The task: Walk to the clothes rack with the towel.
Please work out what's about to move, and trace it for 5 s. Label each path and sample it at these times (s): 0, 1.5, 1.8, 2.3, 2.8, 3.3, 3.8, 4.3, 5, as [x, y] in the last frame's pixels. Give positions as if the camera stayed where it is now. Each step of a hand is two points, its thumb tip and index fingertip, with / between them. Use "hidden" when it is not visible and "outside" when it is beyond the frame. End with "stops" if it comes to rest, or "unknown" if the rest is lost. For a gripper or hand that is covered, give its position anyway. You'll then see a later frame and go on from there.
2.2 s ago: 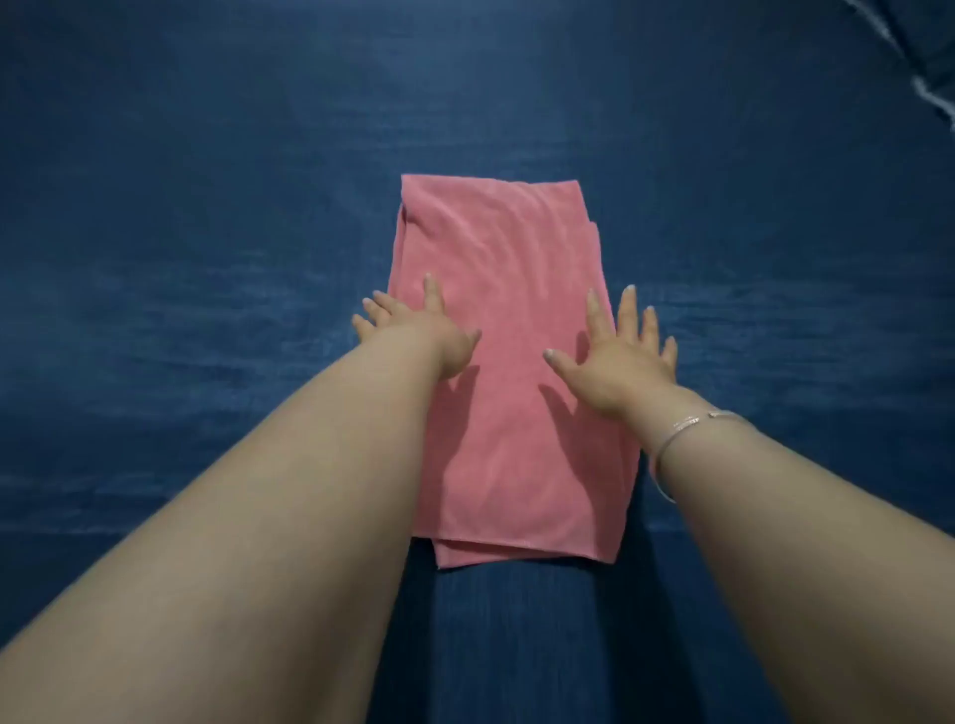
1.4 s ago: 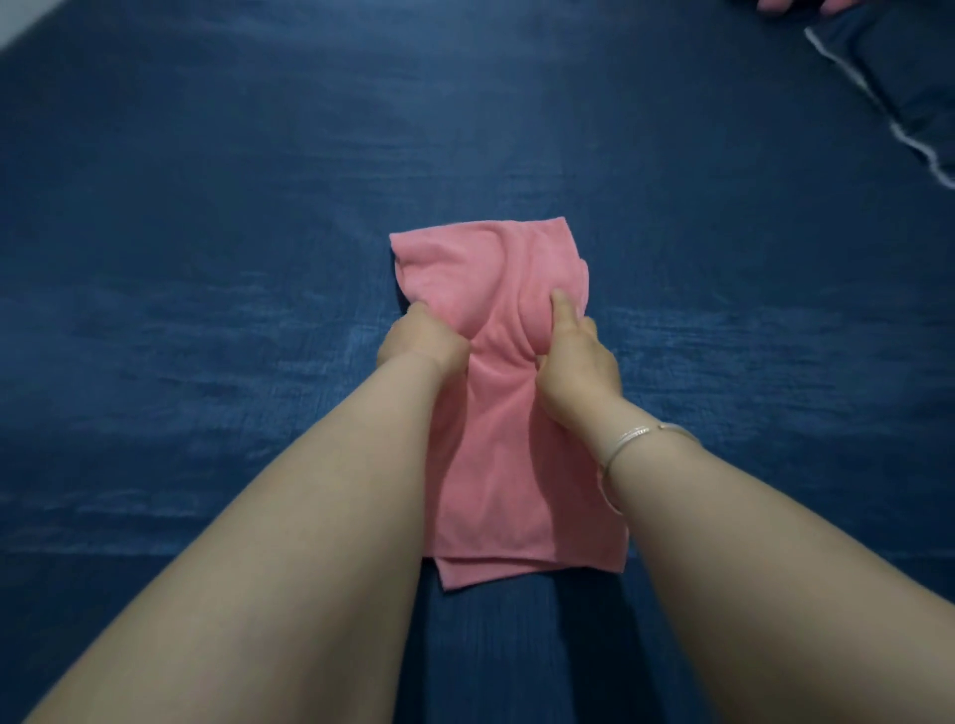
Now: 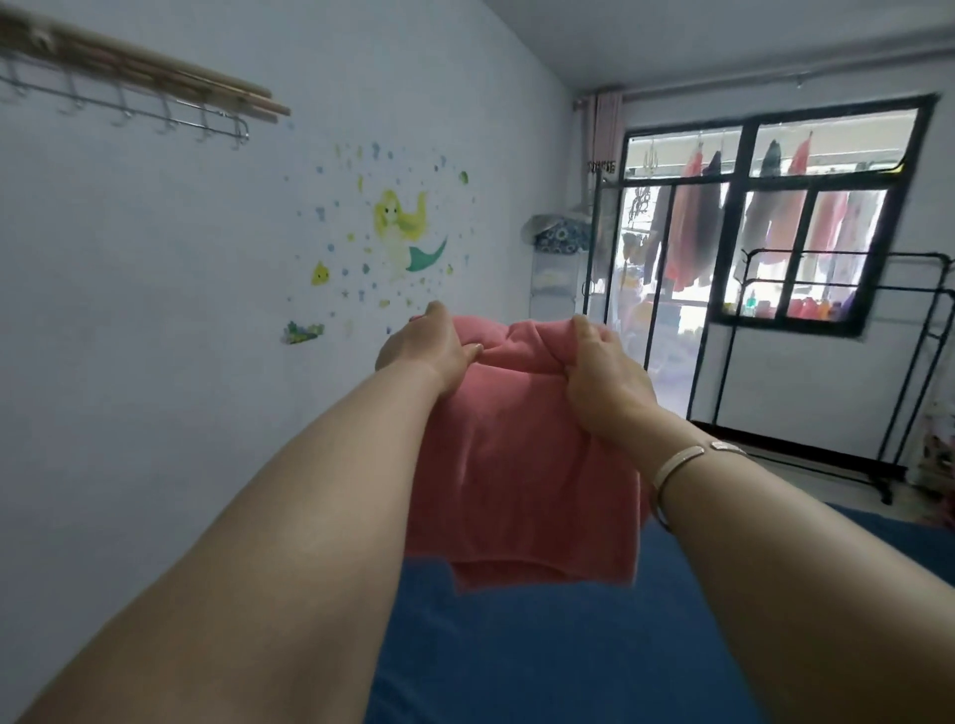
pink towel: [519, 452] [285, 339] [289, 328] [349, 310] [415, 302] [466, 297] [515, 292] [554, 292] [622, 292]
left hand: [478, 339]/[438, 322] [293, 293]/[284, 284] [304, 291]/[299, 283] [358, 277]/[355, 270] [422, 274]/[420, 269] [472, 273]/[471, 269] [521, 271]/[520, 264] [563, 272]/[564, 268] [631, 271]/[633, 267]
right hand: [581, 366]/[572, 319] [331, 309]/[339, 284] [331, 304]/[339, 282] [382, 287]/[388, 269] [441, 281]/[444, 271] [489, 279]/[491, 268] [535, 277]/[538, 269] [571, 278]/[576, 270] [639, 277]/[644, 271]

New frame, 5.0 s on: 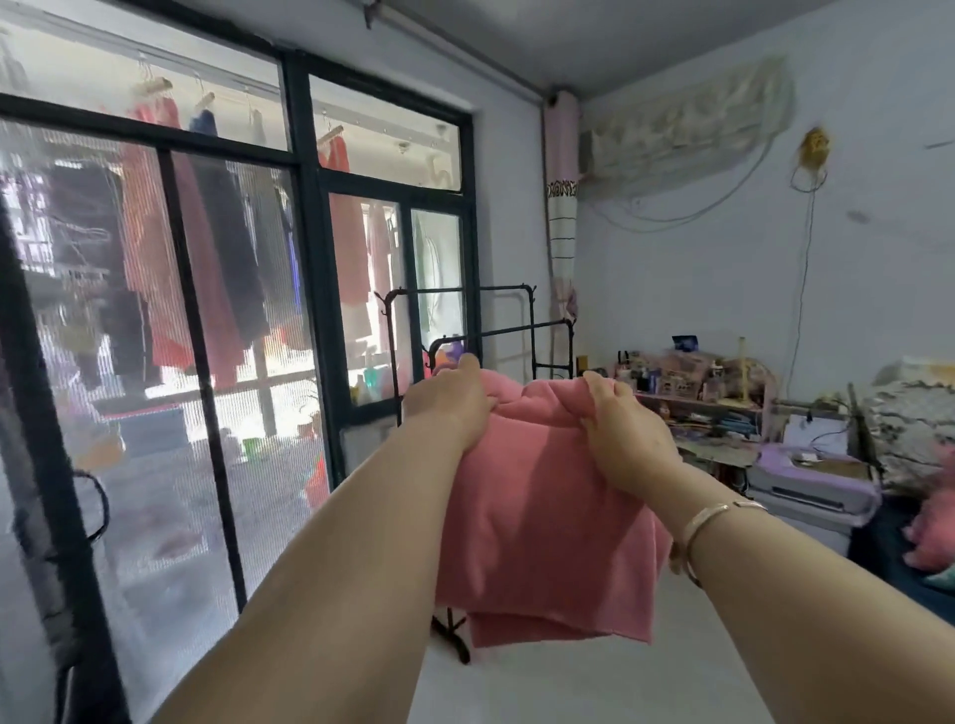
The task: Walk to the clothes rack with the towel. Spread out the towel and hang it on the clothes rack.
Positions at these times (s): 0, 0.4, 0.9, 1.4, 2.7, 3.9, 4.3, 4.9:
pink towel: [546, 511] [553, 437] [551, 381] [565, 349] [523, 344] stops
left hand: [493, 391]/[466, 372] [520, 361]/[504, 350] [523, 334]/[514, 328] [538, 316]/[538, 309] [501, 320]/[494, 320] [510, 340]/[500, 342] [511, 347]/[503, 351] [516, 342]/[506, 350]
right hand: [597, 414]/[588, 380] [587, 376]/[584, 351] [569, 339]/[567, 322] [577, 317]/[571, 304] [524, 319]/[518, 314] [540, 337]/[539, 333] [539, 346]/[539, 346] [543, 345]/[538, 345]

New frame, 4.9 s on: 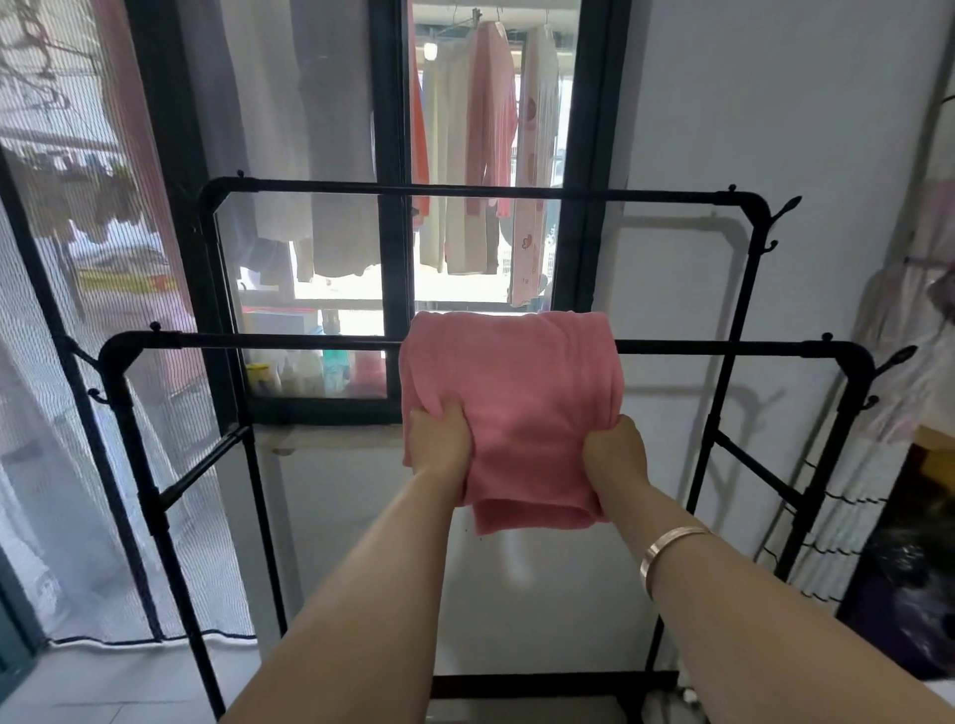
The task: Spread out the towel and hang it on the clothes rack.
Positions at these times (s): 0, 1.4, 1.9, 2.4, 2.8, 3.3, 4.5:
pink towel: [519, 415] [525, 369] [515, 373] [511, 423] [505, 465] stops
left hand: [451, 396]/[434, 408] [453, 342]/[441, 290] [472, 333]/[454, 291] [450, 339]/[459, 327] [446, 351]/[454, 348] [464, 319]/[457, 331] [471, 326]/[454, 349]
right hand: [597, 436]/[597, 424] [589, 292]/[596, 272] [557, 346]/[580, 285] [556, 347]/[563, 341] [577, 352]/[573, 364] [573, 322]/[576, 332] [592, 315]/[589, 342]

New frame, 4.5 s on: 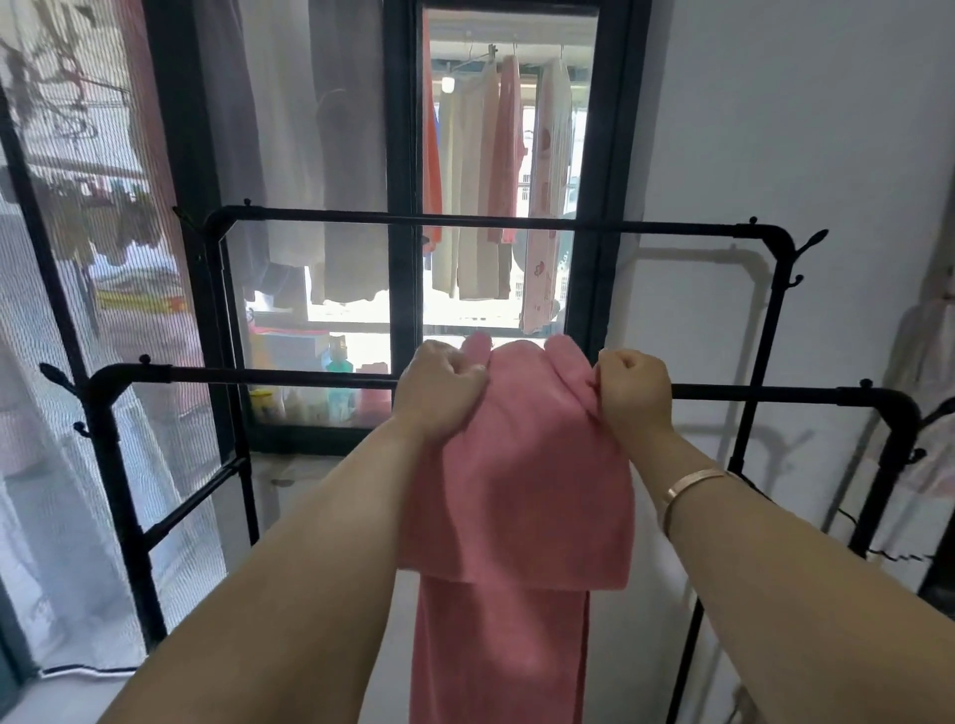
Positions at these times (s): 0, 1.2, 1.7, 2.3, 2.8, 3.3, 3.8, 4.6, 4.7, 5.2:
pink towel: [515, 522] [513, 533] [517, 532] [520, 527] [530, 523] [520, 523] [505, 525] [483, 525] [485, 522] [455, 521]
left hand: [476, 365]/[457, 390] [478, 381]/[479, 367] [478, 382]/[480, 369] [477, 384]/[477, 375] [579, 380]/[548, 388] [446, 360]/[443, 361] [428, 371]/[445, 364] [468, 368]/[466, 380] [462, 364]/[460, 383] [368, 356]/[358, 389]
right hand: [608, 356]/[603, 384] [589, 378]/[582, 388] [600, 386]/[609, 373] [597, 353]/[604, 367] [587, 395]/[554, 375] [596, 410]/[557, 372] [517, 416]/[526, 360] [497, 401]/[493, 350] [495, 398]/[494, 349] [464, 389]/[478, 342]

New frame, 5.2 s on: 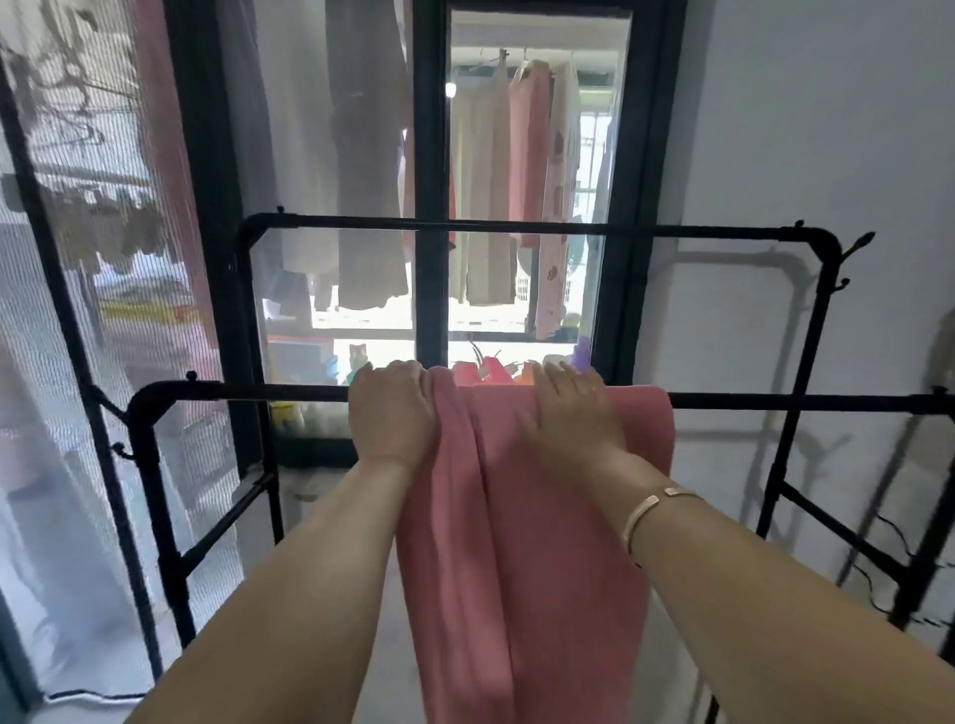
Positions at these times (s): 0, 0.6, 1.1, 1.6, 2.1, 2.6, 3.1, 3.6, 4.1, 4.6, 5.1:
pink towel: [525, 545] [496, 550] [485, 543] [449, 544] [444, 553] [439, 559] [454, 561] [442, 542] [450, 545] [451, 546] [470, 549]
left hand: [426, 371]/[419, 406] [378, 378]/[377, 398] [308, 369]/[307, 375] [259, 364]/[266, 370] [242, 376]/[240, 378] [219, 354]/[225, 372] [242, 389]/[241, 426] [218, 371]/[211, 391] [313, 396]/[303, 375] [374, 395]/[352, 348] [386, 395]/[391, 374]
right hand: [525, 404]/[536, 354] [456, 430]/[464, 369] [457, 422]/[464, 369] [432, 417]/[418, 362] [415, 393]/[408, 377] [437, 386]/[427, 392] [419, 397]/[401, 389] [443, 398]/[436, 408] [440, 397]/[428, 380] [446, 398]/[434, 387] [527, 410]/[523, 380]

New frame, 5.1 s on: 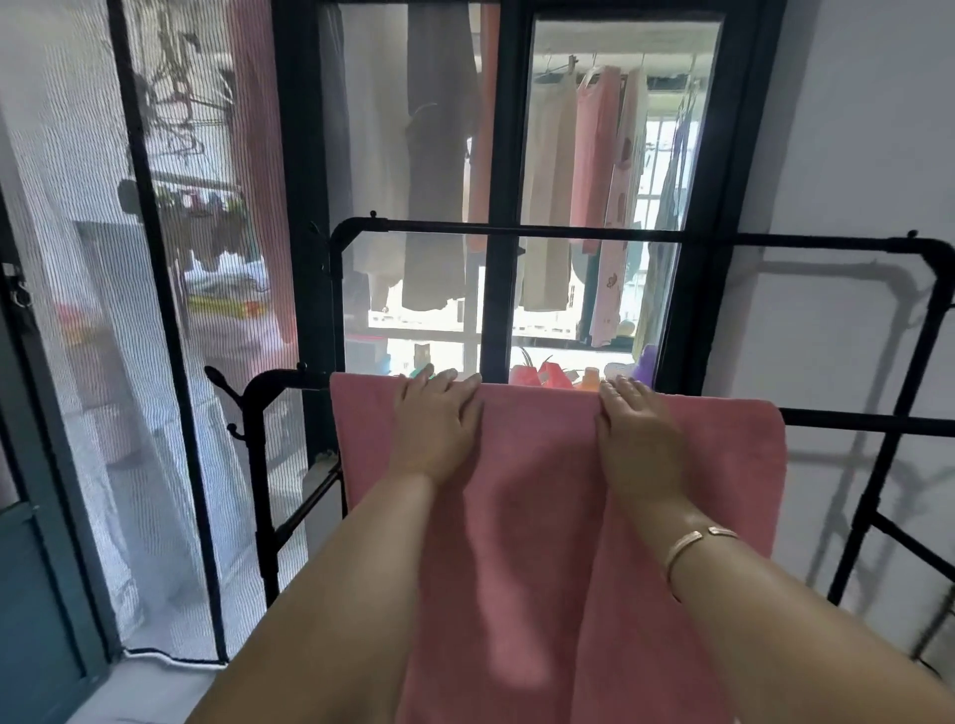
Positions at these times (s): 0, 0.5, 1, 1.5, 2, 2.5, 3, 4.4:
pink towel: [552, 549] [570, 556] [565, 561] [597, 559] [587, 558] [585, 560] [629, 568] [686, 573]
left hand: [474, 393]/[477, 373] [610, 393]/[603, 381] [581, 399]/[588, 407] [674, 401]/[667, 383] [705, 409]/[711, 389] [707, 404]/[700, 395] [743, 410]/[748, 398] [892, 437]/[868, 387]
right hand: [612, 416]/[608, 386] [631, 431]/[616, 401] [757, 420]/[740, 401] [844, 426]/[825, 414] [789, 434]/[775, 395] [856, 442]/[843, 382] [903, 460]/[894, 403] outside

